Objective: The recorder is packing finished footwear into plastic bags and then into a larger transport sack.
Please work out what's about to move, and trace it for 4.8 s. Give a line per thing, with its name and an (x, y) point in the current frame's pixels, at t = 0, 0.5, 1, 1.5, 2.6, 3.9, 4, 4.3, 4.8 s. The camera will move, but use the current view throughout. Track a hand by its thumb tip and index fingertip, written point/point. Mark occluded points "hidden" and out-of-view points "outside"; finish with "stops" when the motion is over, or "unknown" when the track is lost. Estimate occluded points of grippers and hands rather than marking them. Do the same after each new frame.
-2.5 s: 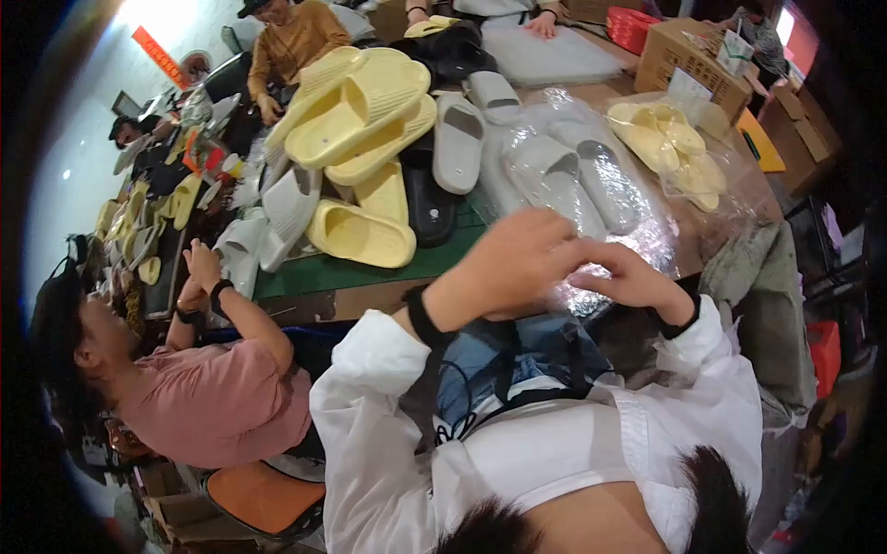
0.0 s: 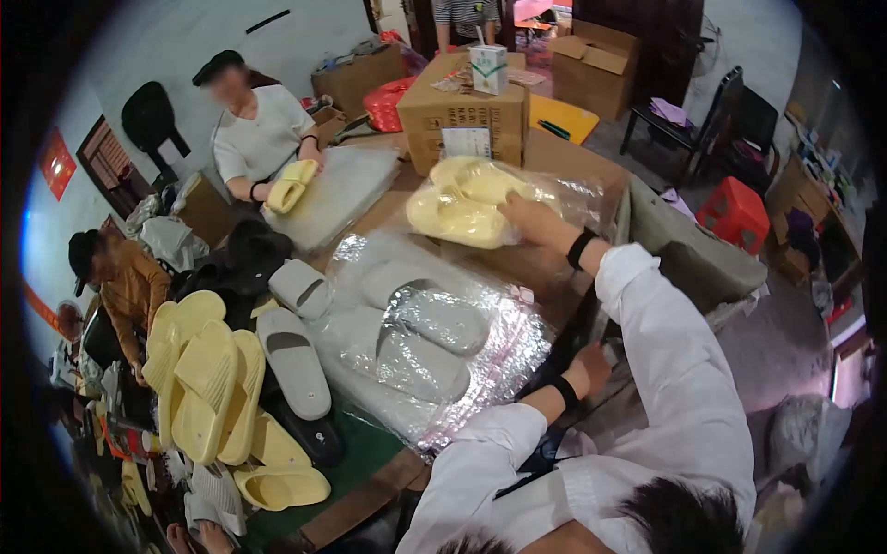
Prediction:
bagged pair of yellow slippers: (478, 202) (720, 224) (662, 291) hidden hidden hidden hidden hidden hidden
bagged pair of grey slippers: (413, 332) (413, 332) (413, 332) (401, 332) (651, 330) hidden hidden hidden hidden
green woven sack: (686, 256) (656, 304) (665, 268) (667, 272) (671, 275) (674, 262) (664, 264) (655, 272) (677, 284)
left hand: (602, 369)/(602, 364) (598, 360)/(608, 358) (603, 358)/(614, 356) (593, 375)/(595, 361) (579, 365)/(608, 364) (617, 365)/(640, 352) (617, 366)/(641, 353) (597, 362)/(611, 336) (288, 390)/(259, 358)
right hand: (520, 221)/(497, 210) (731, 280)/(739, 266) (676, 329)/(670, 323) (458, 400)/(439, 349) (705, 292)/(699, 298) (740, 256)/(740, 256) (746, 262)/(746, 264) (743, 247)/(745, 245) (744, 246)/(746, 236)

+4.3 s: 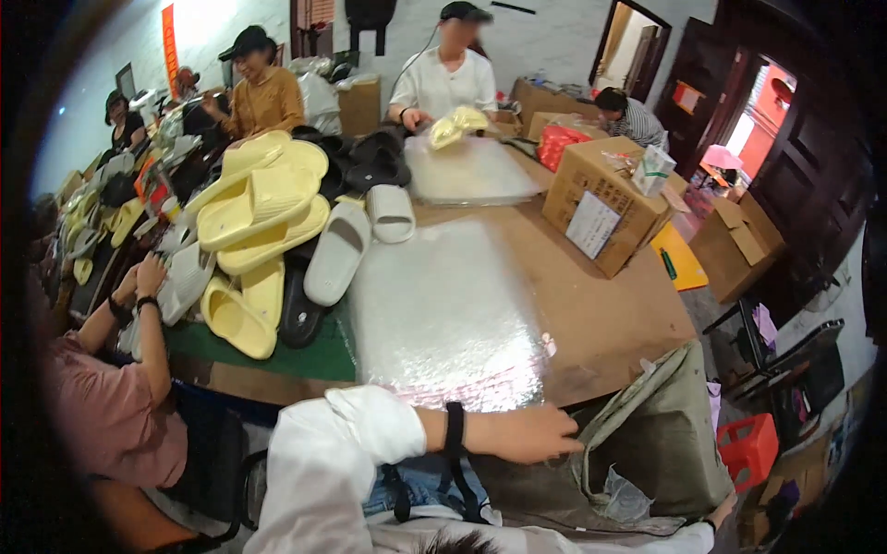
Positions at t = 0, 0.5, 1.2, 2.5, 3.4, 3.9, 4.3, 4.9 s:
pair of yellow slippers: (256, 194) (256, 194) (248, 175) (436, 296) (427, 324) (424, 307) (458, 413) (450, 456)
left hand: (552, 456)/(581, 445) (323, 260)/(328, 219) (247, 238)/(237, 219) (408, 425)/(428, 403) (408, 425)/(423, 408) (416, 430)/(423, 407) (409, 412)/(420, 387) (412, 401)/(417, 378)
right hand: (735, 480)/(738, 481) (738, 473)/(747, 466) (344, 322)/(346, 292) (479, 289)/(463, 282) (404, 347)/(411, 318) (412, 318)/(428, 300) (480, 437)/(460, 404) (482, 476)/(457, 459)

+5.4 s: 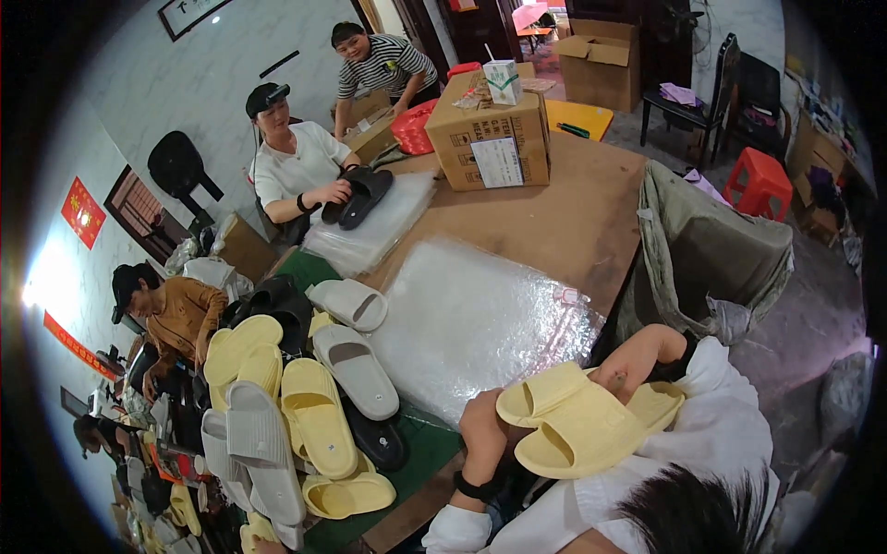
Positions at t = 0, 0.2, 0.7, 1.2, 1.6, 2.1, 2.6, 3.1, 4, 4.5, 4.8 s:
pair of yellow slippers: (582, 420) (575, 411) (556, 358) (549, 360) (562, 360) (533, 341) (510, 336) (490, 351) (465, 335) stops
clear plastic bag: (485, 330) (479, 327) (480, 328) (481, 328) (488, 321) (489, 333) (494, 338) (488, 340) (481, 336) (474, 336) (467, 346)
left hand: (521, 406)/(508, 396) (490, 391)/(486, 383) (506, 397)/(505, 374) (530, 408)/(545, 382) (515, 399)/(503, 375) (543, 411)/(559, 384) (558, 415)/(564, 391) (517, 408)/(513, 381) (508, 423)/(508, 387) (499, 416)/(497, 387) (505, 418)/(505, 389)
right hand: (615, 408)/(585, 411) (601, 406)/(576, 412) (568, 385)/(567, 373) (558, 382)/(558, 372) (572, 377)/(567, 365) (544, 362)/(545, 349) (514, 354)/(508, 334) (550, 382)/(531, 336) (521, 416)/(527, 406) (529, 436)/(537, 451) (538, 371)/(503, 409)

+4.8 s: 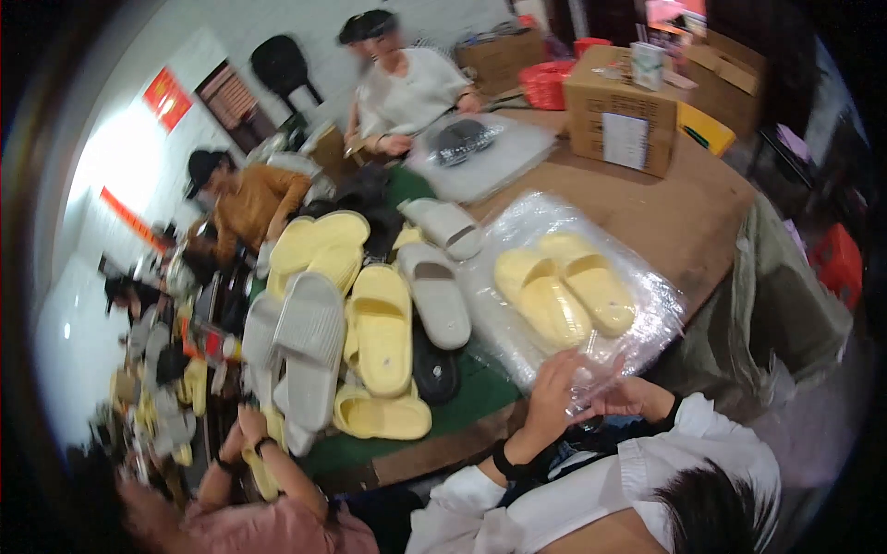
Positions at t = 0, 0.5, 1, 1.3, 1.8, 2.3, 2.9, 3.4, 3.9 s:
pair of yellow slippers: (563, 291) (573, 292) (593, 274) (583, 290) (583, 290) (594, 277) (656, 224) stops
clear plastic bag: (571, 298) (580, 299) (609, 279) (594, 297) (594, 297) (601, 277) (669, 223) stops
pair of grey slippers: (297, 349) (297, 349) (297, 349) (297, 349) (297, 349) (297, 349) (297, 349) (297, 349) (280, 292)
left hand: (569, 384)/(581, 355) (473, 361)/(463, 327) (317, 348)/(298, 335) (329, 347)/(304, 342) (550, 376)/(545, 359) (564, 385)/(567, 358) (564, 390)/(561, 369) (386, 323)/(335, 304) (293, 285)/(258, 264)
right hand: (613, 350)/(565, 377) (613, 318)/(594, 332) (647, 305)/(634, 295) (615, 375)/(602, 405) (576, 445)/(550, 431) (658, 214)/(634, 218) (698, 229)/(712, 208) (579, 364)/(571, 344) (578, 371)/(568, 347)

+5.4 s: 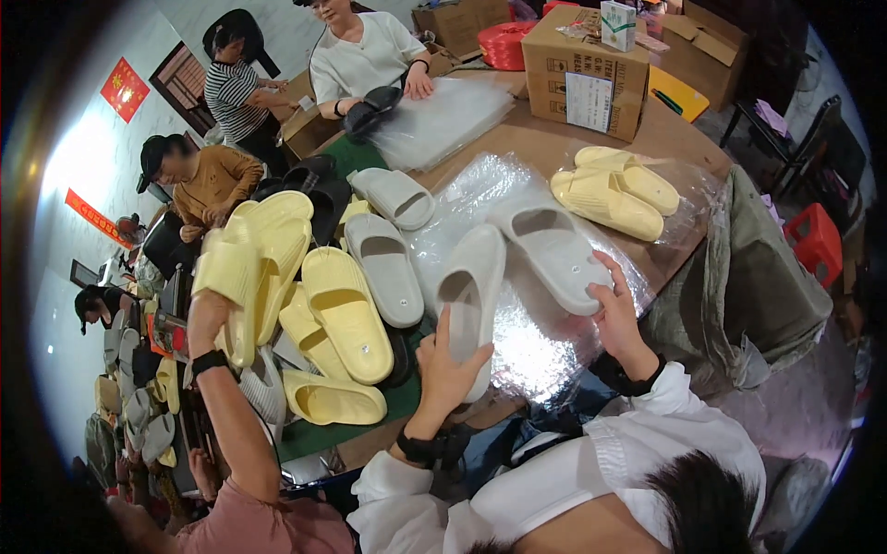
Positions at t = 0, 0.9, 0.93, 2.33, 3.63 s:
pair of grey slippers: (513, 281) (541, 267) (541, 265) (576, 306) (585, 322)
clear plastic bag: (513, 270) (513, 270) (513, 270) (507, 294) (525, 276)
left hand: (486, 353)/(446, 310) (548, 366)/(555, 347) (549, 367)/(556, 348) (546, 333)/(534, 287) (541, 344)/(547, 309)
right hand: (592, 289)/(595, 254) (568, 296)/(550, 273) (562, 294)/(544, 272) (571, 286)/(545, 279) (588, 355)/(592, 337)

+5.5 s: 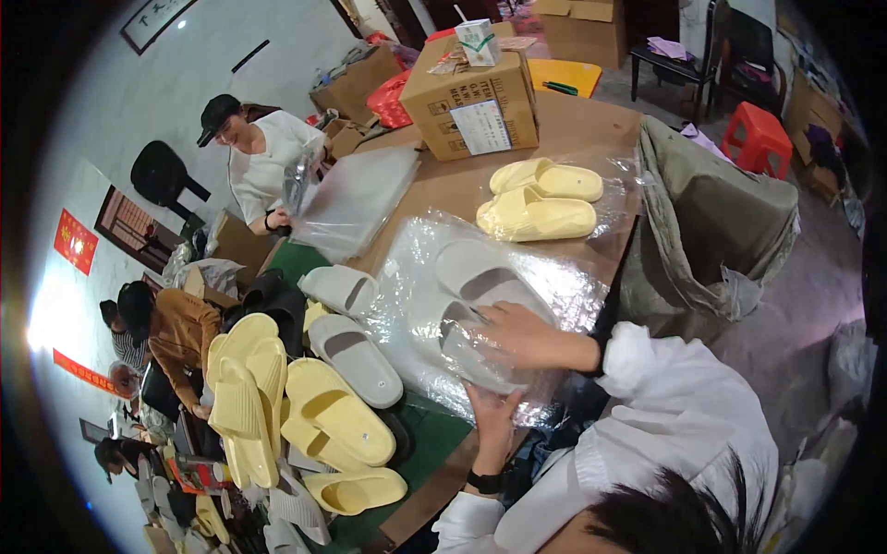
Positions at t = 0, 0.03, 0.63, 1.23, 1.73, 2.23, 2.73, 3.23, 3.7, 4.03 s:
pair of grey slippers: (488, 312) (488, 312) (457, 300) (465, 294) (480, 289) (487, 191) (496, 186) stops
clear plastic bag: (482, 307) (483, 308) (469, 308) (476, 304) (492, 296) (509, 192) (514, 183) stops
pair of yellow slippers: (241, 418) (241, 418) (241, 418) (241, 418) (241, 418) (241, 418) (241, 418) (247, 412) (234, 404) (262, 336)
left hand: (522, 392)/(470, 366) (520, 391)/(468, 366) (516, 383)/(472, 370) (526, 356)/(482, 342) (549, 368)/(524, 340) (534, 372)/(524, 354) (332, 434)/(306, 430) (266, 459)/(251, 468) (250, 451)/(235, 444) (318, 410)/(274, 399)
right hand: (486, 352)/(474, 332) (492, 357)/(480, 335) (516, 356)/(526, 344) (541, 329)/(516, 341) (537, 318)/(530, 324) (541, 212)/(530, 207) (511, 356)/(499, 345) (511, 388)/(490, 368) stops

